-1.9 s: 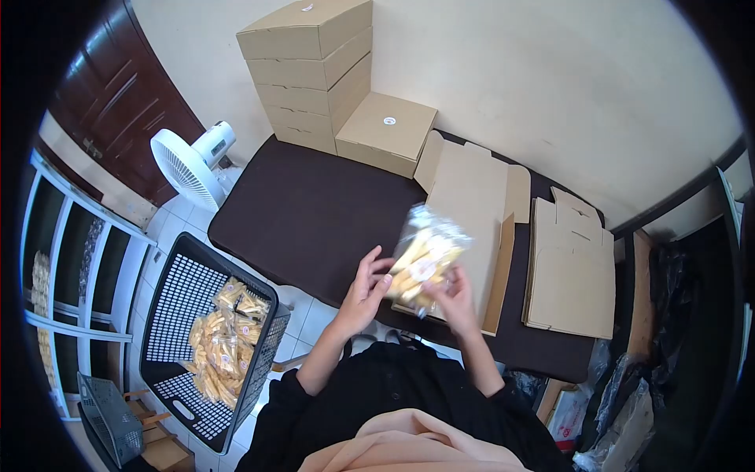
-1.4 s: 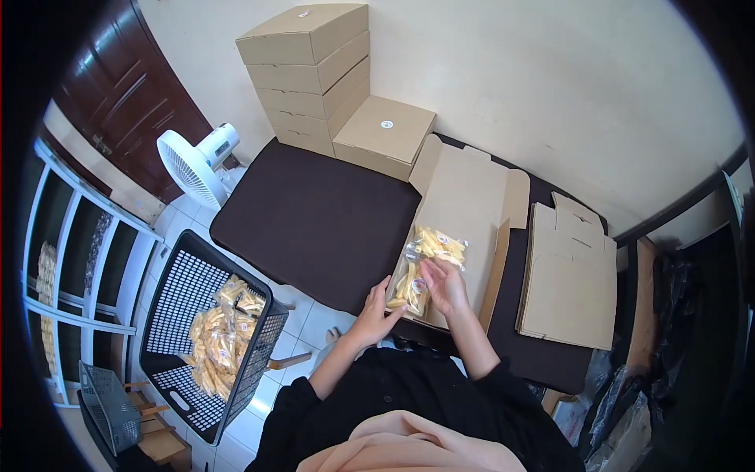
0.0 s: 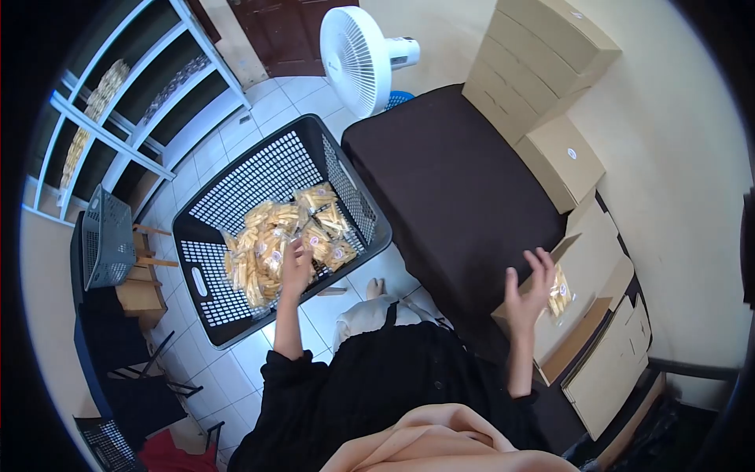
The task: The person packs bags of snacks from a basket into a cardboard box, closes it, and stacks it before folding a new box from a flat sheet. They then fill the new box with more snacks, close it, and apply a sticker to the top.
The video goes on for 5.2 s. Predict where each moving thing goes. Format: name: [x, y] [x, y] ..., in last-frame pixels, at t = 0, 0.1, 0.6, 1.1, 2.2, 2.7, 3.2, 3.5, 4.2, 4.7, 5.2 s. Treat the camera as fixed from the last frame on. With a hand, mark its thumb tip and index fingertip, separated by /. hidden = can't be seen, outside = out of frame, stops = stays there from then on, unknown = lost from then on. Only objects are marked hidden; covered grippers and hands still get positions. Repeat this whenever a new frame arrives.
clear bag of snack sticks: hidden hidden [274, 248] [303, 250] [544, 321] [573, 312] [570, 312] [569, 318] stops
clear bag of snack sticks: hidden hidden hidden hidden hidden hidden hidden hidden [273, 250] [246, 250] [508, 297]
left hand: [311, 250]/[301, 240] [288, 251]/[279, 246] [281, 261]/[257, 250] [307, 267]/[297, 257] [556, 303]/[558, 268] [548, 330]/[564, 302] [549, 333]/[569, 294] [418, 252]/[401, 212] [258, 245]/[270, 252] [240, 230]/[247, 225] [474, 278]/[486, 294]
right hand: [517, 271]/[531, 255] [475, 271]/[484, 252] [385, 263]/[388, 243] [392, 266]/[397, 247] [540, 344]/[580, 318] [562, 313]/[586, 305] [560, 315]/[583, 305] [513, 268]/[536, 242] [371, 264]/[374, 234] [389, 267]/[399, 237] [482, 297]/[562, 301]

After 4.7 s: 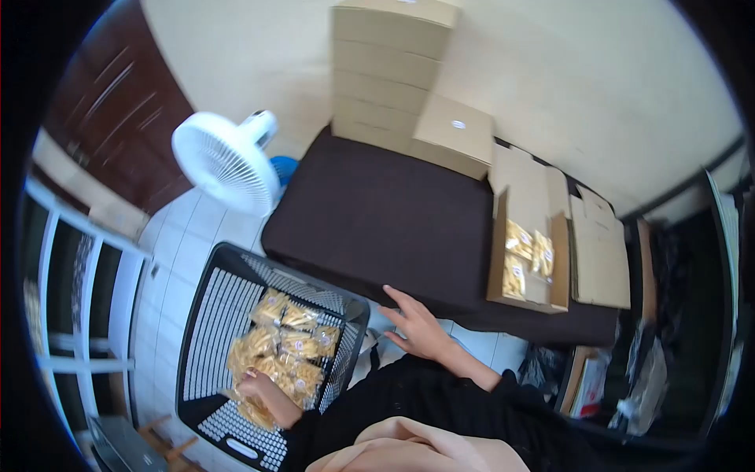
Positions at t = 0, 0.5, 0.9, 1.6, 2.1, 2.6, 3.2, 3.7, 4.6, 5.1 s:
clear bag of snack sticks: [252, 394] [505, 293] [575, 290] [545, 289] stops
clear bag of snack sticks: hidden hidden hidden hidden hidden hidden hidden [305, 378] [276, 325] [502, 289]
clear bag of short snack pieces: hidden hidden hidden hidden hidden hidden hidden hidden [270, 369] [392, 346]
left hand: [235, 382]/[237, 374] [472, 302]/[488, 305] [571, 312]/[578, 327] [535, 304]/[524, 287] [531, 273]/[529, 260] [448, 309]/[443, 300] [269, 463]/[268, 467] [292, 444]/[285, 442] [285, 376]/[279, 365] [395, 352]/[387, 339]
right hand: [392, 333]/[383, 307] [483, 306]/[545, 266] [551, 294]/[603, 269] [546, 288]/[543, 263] [567, 269]/[569, 259] [501, 331]/[500, 324] [302, 373]/[289, 362] [294, 373]/[300, 358] [292, 358]/[292, 349] [538, 296]/[534, 293]

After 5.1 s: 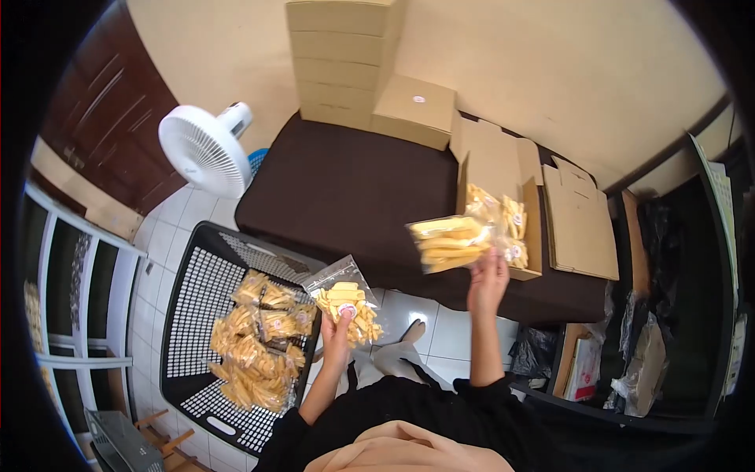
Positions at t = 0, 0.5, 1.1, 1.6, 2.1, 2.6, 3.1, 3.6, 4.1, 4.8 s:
clear bag of snack sticks: [453, 242] [483, 229] [483, 238] [483, 236] [483, 239] [481, 237] [481, 233] [492, 228] [483, 241] [483, 241]
clear bag of short snack pieces: [346, 304] [425, 272] [446, 232] [428, 188] [434, 200] [426, 203] [454, 200] [527, 193] [488, 204] [485, 204]
left hand: [347, 311]/[341, 298] [429, 274]/[422, 262] [441, 222]/[443, 217] [423, 182]/[430, 179] [431, 195]/[434, 191] [423, 197]/[425, 192] [451, 191]/[452, 185] [506, 240]/[506, 212] [497, 276]/[497, 242] [422, 301]/[402, 275]
right hand: [493, 249]/[488, 246] [503, 206]/[500, 215] [502, 208]/[518, 190] [480, 232]/[500, 228] [497, 230]/[505, 228] [496, 224]/[494, 219] [497, 220]/[517, 204] [543, 197]/[544, 195] [501, 211]/[519, 204] [468, 231]/[470, 226]

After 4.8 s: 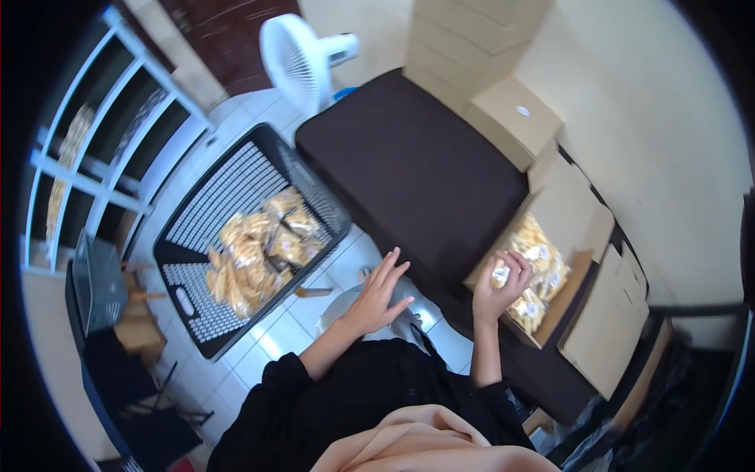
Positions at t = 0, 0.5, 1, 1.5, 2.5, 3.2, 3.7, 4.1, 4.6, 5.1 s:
clear bag of snack sticks: hidden hidden [261, 225] [241, 204] [212, 300] [224, 251] [306, 245] [409, 254] [464, 268] [484, 251]
clear bag of snack sticks: hidden hidden hidden hidden [257, 224] [261, 206] [337, 230] [515, 293] [576, 284] [586, 286]
left hand: [411, 300]/[407, 265] [246, 288]/[235, 276] [221, 304]/[210, 295] [216, 299]/[205, 290] [206, 299]/[209, 298] [220, 257]/[230, 239] [301, 244]/[314, 241] [404, 252]/[421, 250] [463, 281]/[465, 258] [482, 265]/[486, 236]
right hand: [494, 261]/[499, 257] [297, 261]/[293, 253] [256, 245]/[268, 242] [245, 209]/[244, 212] [247, 219]/[250, 221] [267, 181]/[265, 184] [340, 219]/[347, 217] [514, 298]/[530, 297] [584, 290]/[593, 285] [602, 290]/[606, 290]

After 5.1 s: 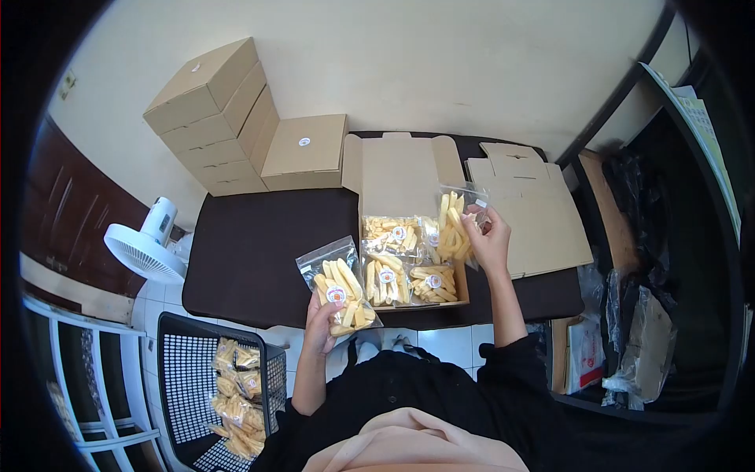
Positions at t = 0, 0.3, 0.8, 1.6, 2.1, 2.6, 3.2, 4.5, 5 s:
clear bag of snack sticks: [339, 289] [337, 281] [331, 278] [434, 277] stops
clear bag of snack sticks: [455, 224] [431, 229] [432, 241] [433, 235] stops
left hand: [340, 304]/[331, 277] [337, 294]/[334, 271] [329, 287]/[328, 268] [369, 256]/[352, 233] [404, 300]/[409, 274] [353, 210]/[350, 203] [361, 205]/[365, 209] [364, 195]/[361, 182] [373, 250]/[364, 204]
right hand: [465, 218]/[471, 213] [439, 243]/[441, 239] [449, 279]/[451, 257] [436, 267]/[430, 252] [436, 280]/[429, 261] [459, 197]/[454, 197] [445, 207]/[442, 211] [465, 203]/[472, 180] [457, 232]/[461, 211]

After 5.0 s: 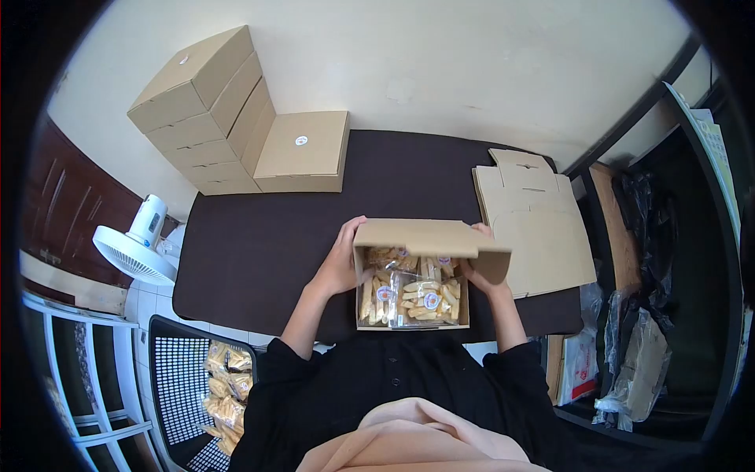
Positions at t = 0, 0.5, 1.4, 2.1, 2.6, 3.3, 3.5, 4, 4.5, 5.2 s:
left hand: [372, 269]/[364, 218] [378, 339]/[367, 279] [393, 333]/[366, 280] [377, 313]/[367, 282] [407, 295]/[402, 259] [443, 266]/[426, 234] [436, 252]/[412, 226] [435, 245]/[408, 221] [434, 242]/[407, 220] [440, 233]/[408, 219]
right hand: [463, 252]/[468, 229] [449, 325]/[468, 281] [427, 331]/[452, 297] [435, 312]/[453, 293] [410, 280]/[429, 250] [678, 167]/[686, 156] [720, 140]/[723, 133] [714, 133]/[713, 131] [695, 124]/[696, 124] [695, 122]/[695, 126]

